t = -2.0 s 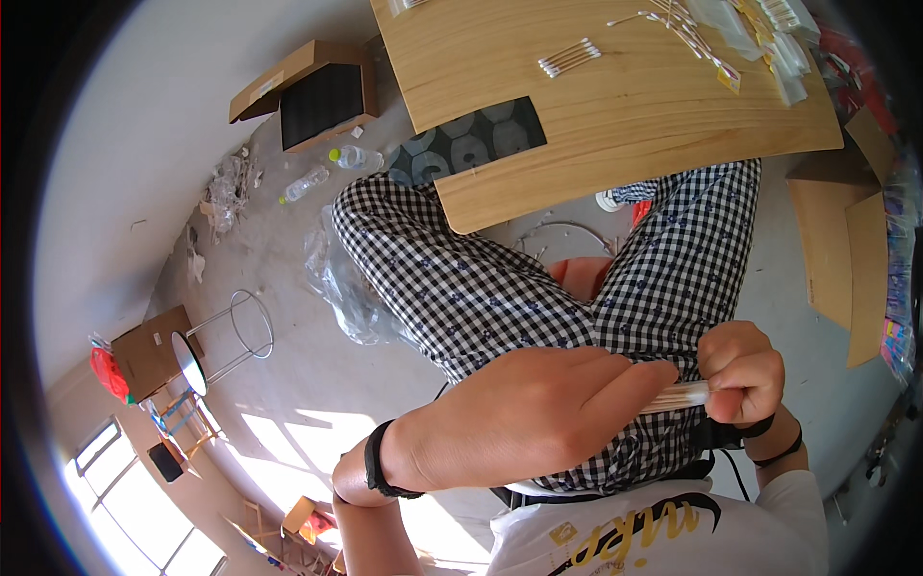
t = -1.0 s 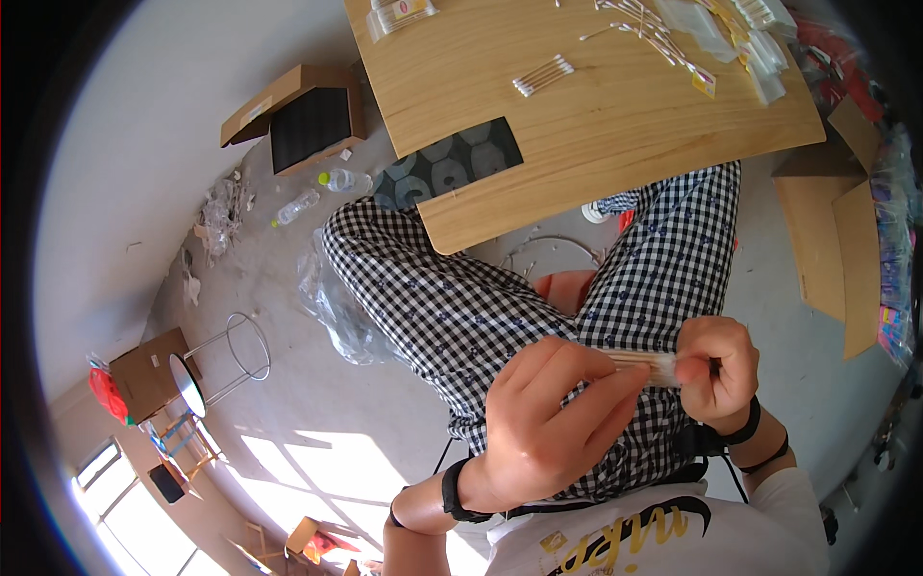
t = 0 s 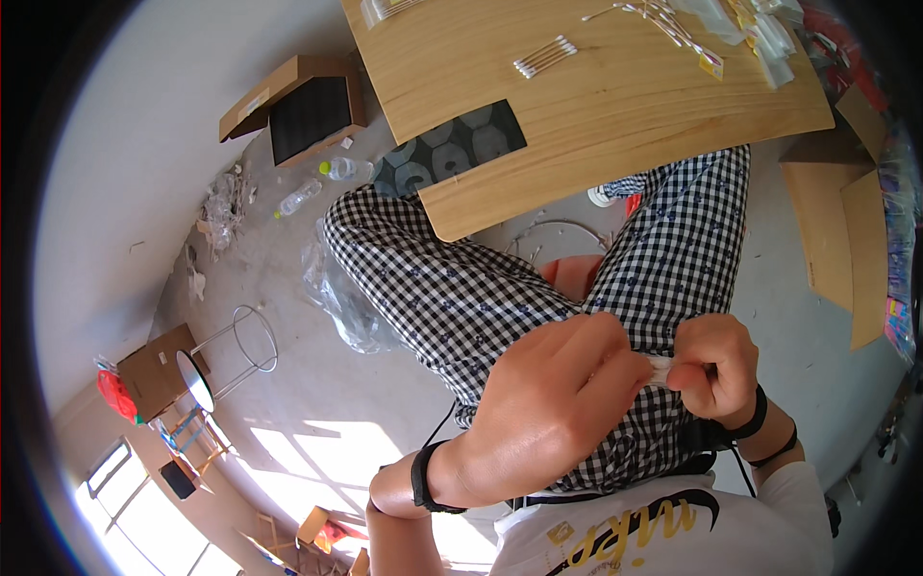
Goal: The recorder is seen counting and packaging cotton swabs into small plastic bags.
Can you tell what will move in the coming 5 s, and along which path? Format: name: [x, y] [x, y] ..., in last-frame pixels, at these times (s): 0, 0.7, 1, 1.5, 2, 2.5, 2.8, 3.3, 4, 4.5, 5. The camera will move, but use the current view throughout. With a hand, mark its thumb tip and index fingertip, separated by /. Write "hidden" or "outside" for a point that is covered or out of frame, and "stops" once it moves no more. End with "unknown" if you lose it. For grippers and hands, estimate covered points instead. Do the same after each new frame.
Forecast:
small clear bag of cotton swabs: [656, 369] [642, 371] [638, 370] [650, 360] [651, 380] [635, 395] [638, 382] [631, 382] [659, 369] [667, 425] [656, 453]
left hand: [622, 392]/[635, 374] [620, 386]/[623, 371] [621, 350]/[623, 331] [617, 386]/[629, 367] [621, 398]/[626, 379] [610, 406]/[614, 391] [606, 397]/[613, 385] [607, 395]/[609, 379] [626, 397]/[633, 347] [617, 443]/[635, 390] [614, 470]/[622, 435]
right hand: [647, 390]/[679, 354] [622, 399]/[654, 366] [652, 372]/[680, 345] [676, 391]/[699, 356] [664, 425]/[684, 388] [646, 431]/[671, 391] [641, 417]/[672, 388] [632, 393]/[664, 367] [703, 410]/[715, 364] [687, 500]/[731, 453] [671, 526]/[717, 487]

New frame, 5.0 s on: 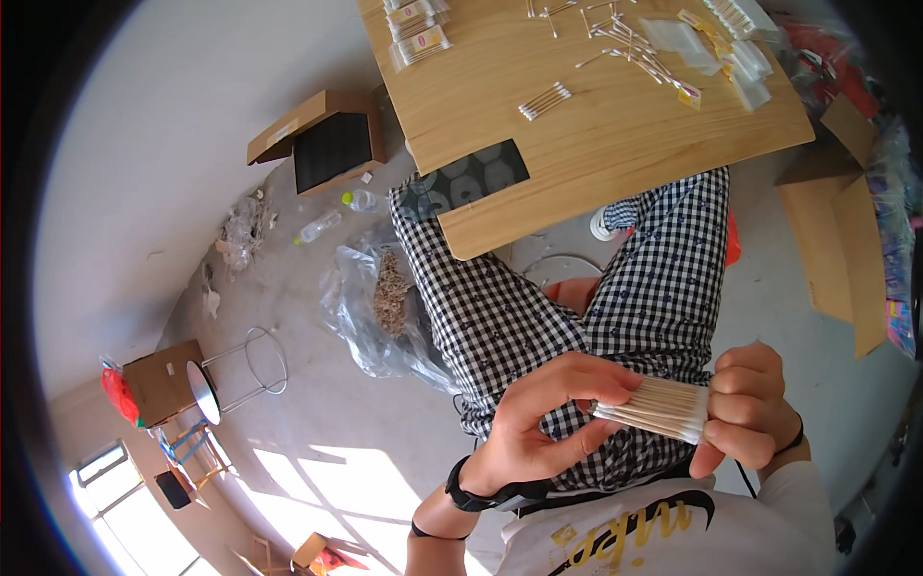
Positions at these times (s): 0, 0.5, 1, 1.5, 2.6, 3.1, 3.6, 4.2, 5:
small clear bag of cotton swabs: [652, 408] [641, 323] [597, 232] [596, 249] [576, 241] [575, 245] [585, 242] [592, 243] [594, 247]
left hand: [617, 430]/[621, 396] [630, 357]/[650, 298] [591, 267]/[596, 214] [601, 260]/[585, 214] [535, 215]/[575, 213] [505, 213]/[560, 195] [560, 229]/[583, 209] [570, 227]/[591, 209] [580, 228]/[596, 212]
right hand: [676, 477]/[711, 432] [671, 382]/[689, 300] [632, 198]/[627, 209] [623, 213]/[622, 217] [614, 254]/[617, 222] [636, 253]/[642, 212] [607, 244]/[613, 199] [611, 246]/[616, 201] [612, 246]/[616, 206]

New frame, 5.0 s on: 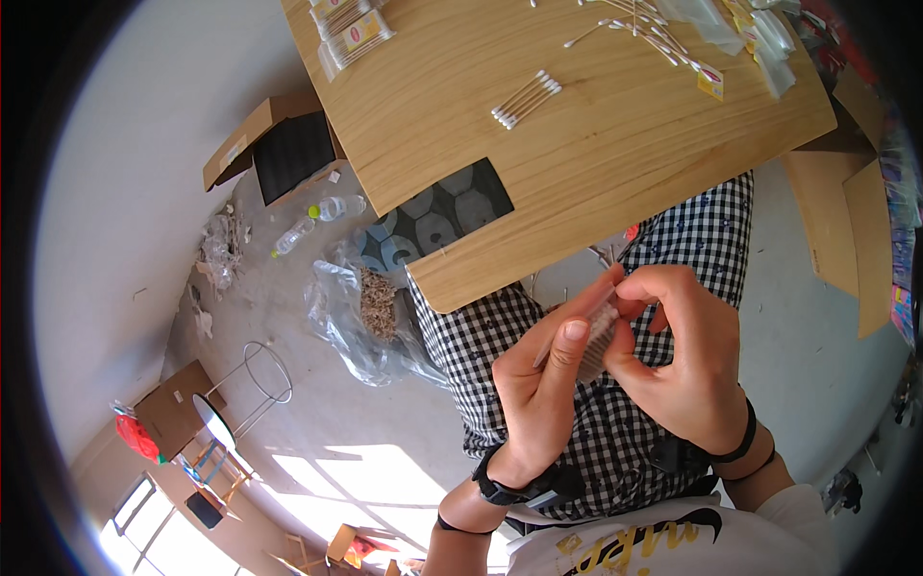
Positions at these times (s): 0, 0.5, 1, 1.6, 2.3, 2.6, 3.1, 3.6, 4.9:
small clear bag of cotton swabs: [596, 340] [588, 342] [584, 340] [577, 327] [589, 341] [576, 339] [590, 328] [610, 332] [617, 340]
left hand: [578, 322]/[599, 280] [552, 319]/[593, 283] [540, 313]/[593, 277] [488, 295]/[556, 253] [545, 337]/[546, 314] [519, 327]/[521, 302] [542, 336]/[541, 313] [568, 343]/[564, 317] [600, 361]/[592, 333]
right hand: [618, 326]/[629, 294] [625, 317]/[633, 303] [627, 332]/[631, 322] [603, 369]/[615, 316] [618, 362]/[613, 317] [633, 375]/[626, 297] [610, 352]/[636, 330] [615, 344]/[628, 309] [595, 375]/[581, 329]

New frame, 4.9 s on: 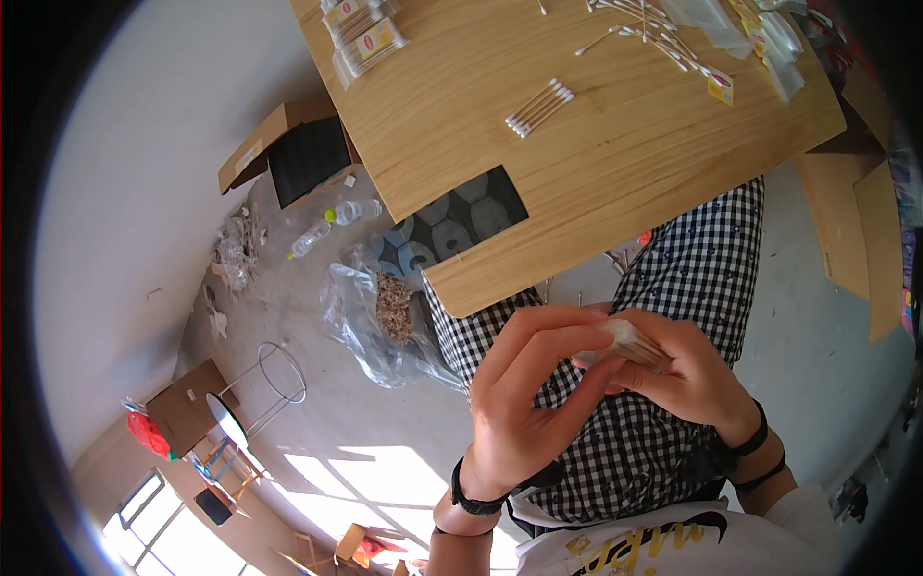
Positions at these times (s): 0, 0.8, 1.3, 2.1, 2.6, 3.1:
small clear bag of cotton swabs: [626, 346] [612, 352] [591, 359] [585, 322] [568, 324] [605, 344]
left hand: [609, 366]/[601, 339] [600, 369]/[590, 353] [576, 376]/[557, 336] [580, 382]/[572, 384] [635, 365]/[622, 369] [599, 360]/[556, 299]
right hand: [605, 379]/[592, 334] [600, 385]/[593, 352] [607, 388]/[588, 327] [634, 353]/[641, 279] [643, 346]/[633, 316] [653, 334]/[652, 312]

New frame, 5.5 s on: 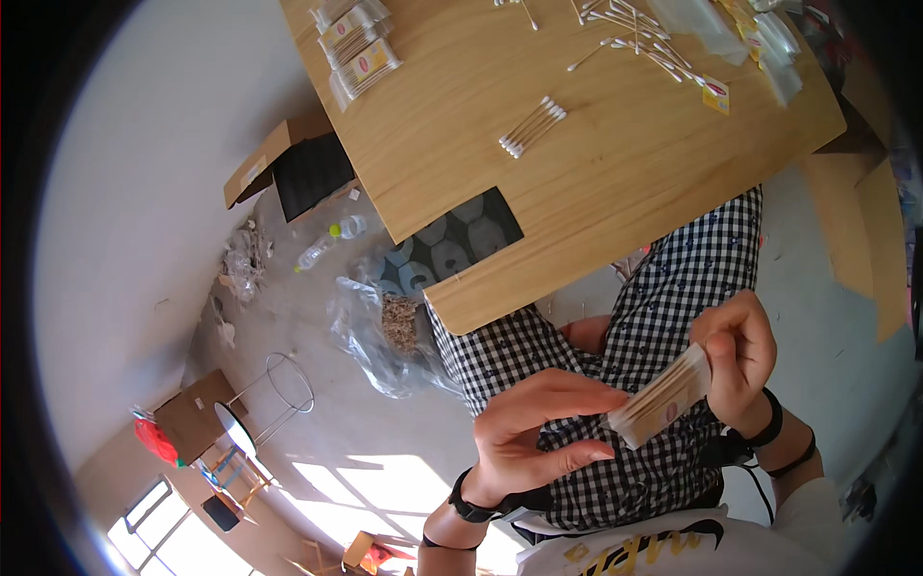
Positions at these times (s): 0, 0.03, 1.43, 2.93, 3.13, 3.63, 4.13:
small clear bag of cotton swabs: [663, 396] [670, 392] [656, 382] [662, 419] [635, 370] [597, 230] [591, 223]
left hand: [608, 451]/[602, 401] [616, 453]/[610, 400] [607, 399]/[615, 377] [625, 440]/[621, 405] [614, 390]/[616, 347] [580, 274]/[573, 233] [587, 251]/[589, 230]
right hand: [691, 385]/[698, 363] [695, 345]/[694, 341] [690, 310]/[683, 329] [686, 459]/[718, 415] [662, 406]/[690, 351] [637, 248]/[631, 238] [626, 233]/[621, 226]

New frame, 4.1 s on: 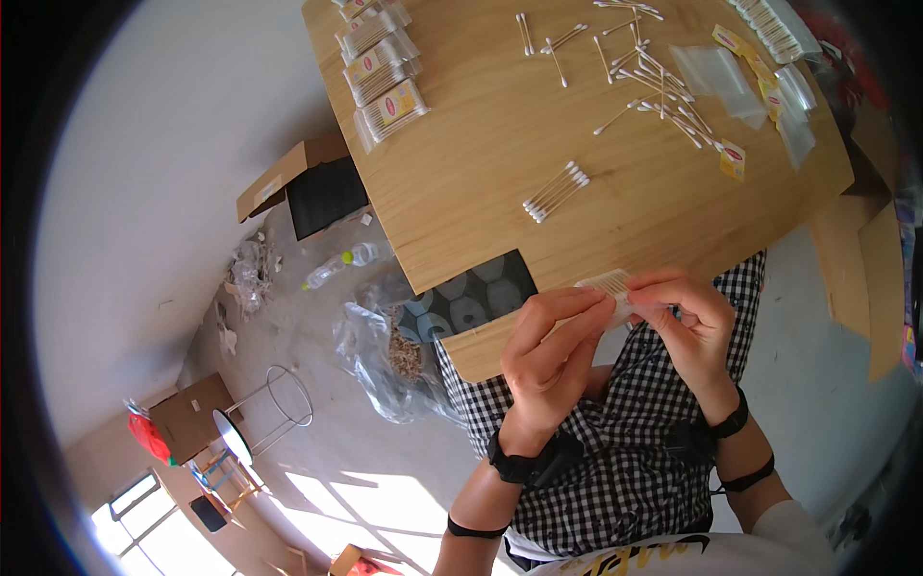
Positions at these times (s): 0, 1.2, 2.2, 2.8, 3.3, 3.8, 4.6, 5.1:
small clear bag of cotton swabs: [606, 292] [607, 302] [611, 310] [623, 369] [630, 408] [641, 414] [648, 395] [649, 434]
left hand: [599, 317]/[604, 300] [594, 319]/[590, 295] [600, 325]/[605, 311] [617, 389]/[602, 348] [626, 432]/[618, 378] [634, 441]/[626, 379] [638, 468]/[601, 362] [625, 453]/[636, 407]
right hand: [636, 302]/[632, 296] [633, 299]/[624, 281] [638, 306]/[633, 302] [663, 336]/[657, 319] [656, 374]/[661, 372] [676, 368]/[675, 373] [678, 329]/[663, 340] [627, 428]/[612, 395]

